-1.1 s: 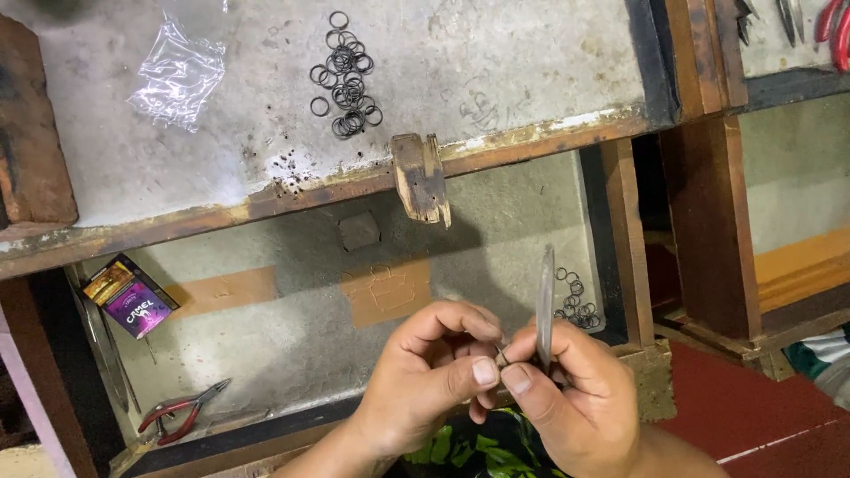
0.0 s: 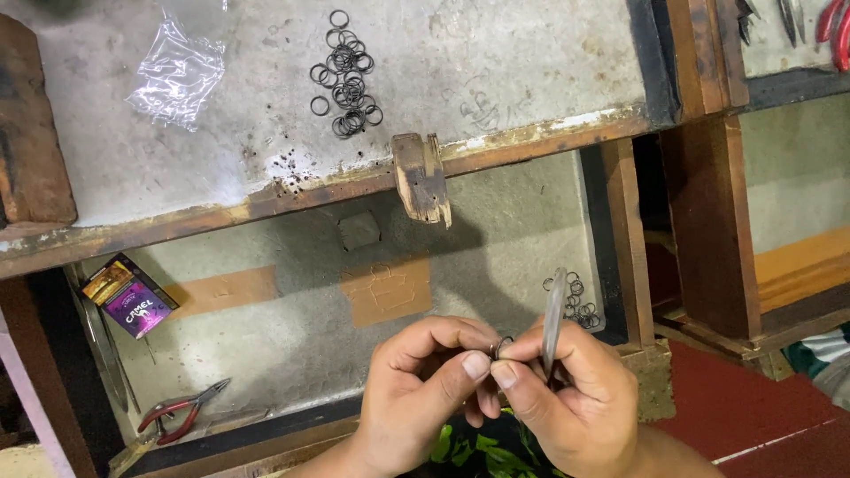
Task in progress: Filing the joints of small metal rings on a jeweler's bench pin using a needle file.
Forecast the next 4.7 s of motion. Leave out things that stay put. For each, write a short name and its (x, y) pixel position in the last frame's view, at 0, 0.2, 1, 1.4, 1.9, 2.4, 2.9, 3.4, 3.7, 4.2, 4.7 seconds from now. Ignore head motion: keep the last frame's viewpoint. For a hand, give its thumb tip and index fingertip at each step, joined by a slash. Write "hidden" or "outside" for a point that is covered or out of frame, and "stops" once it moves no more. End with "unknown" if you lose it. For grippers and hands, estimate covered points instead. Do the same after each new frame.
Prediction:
steel needle file: (552, 323) (549, 320) (553, 308) (550, 318) (538, 302) (518, 277) (609, 301) (650, 259) (676, 258) (685, 256) (683, 257)
left hand: (480, 358)/(485, 353) (480, 351)/(487, 349) (478, 349)/(485, 357) (479, 347)/(488, 356) (473, 365)/(481, 354) (497, 382)/(491, 366) (418, 330)/(413, 317) (379, 288)/(375, 279) (536, 350)/(533, 344) (577, 315)/(577, 314) (566, 297)/(565, 281)
right hand: (503, 372)/(506, 364) (497, 375)/(505, 365) (503, 373)/(502, 372) (499, 374)/(499, 375) (502, 355)/(501, 351) (503, 355)/(496, 353) (600, 313)/(594, 289) (623, 300)/(617, 284) (631, 296)/(624, 284) stops

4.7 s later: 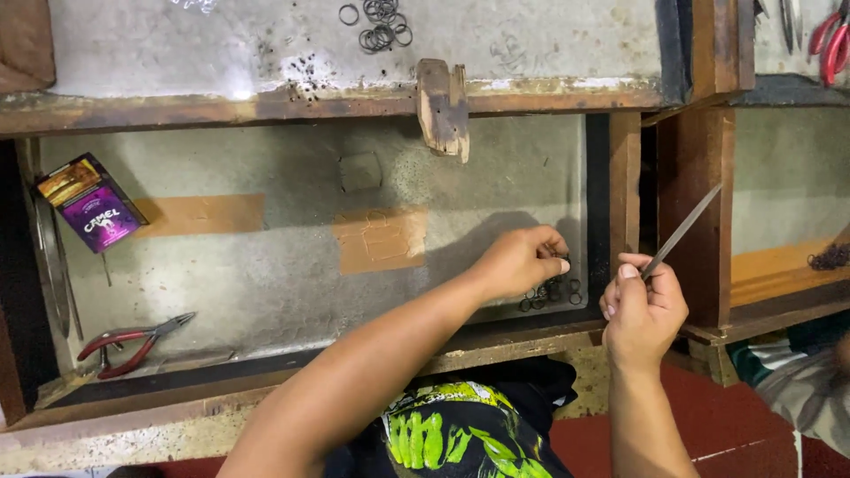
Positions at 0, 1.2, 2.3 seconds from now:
steel needle file: (679, 235) (616, 241) (634, 240)
right hand: (625, 269)/(622, 258) (591, 269)/(590, 250) (603, 271)/(596, 259)

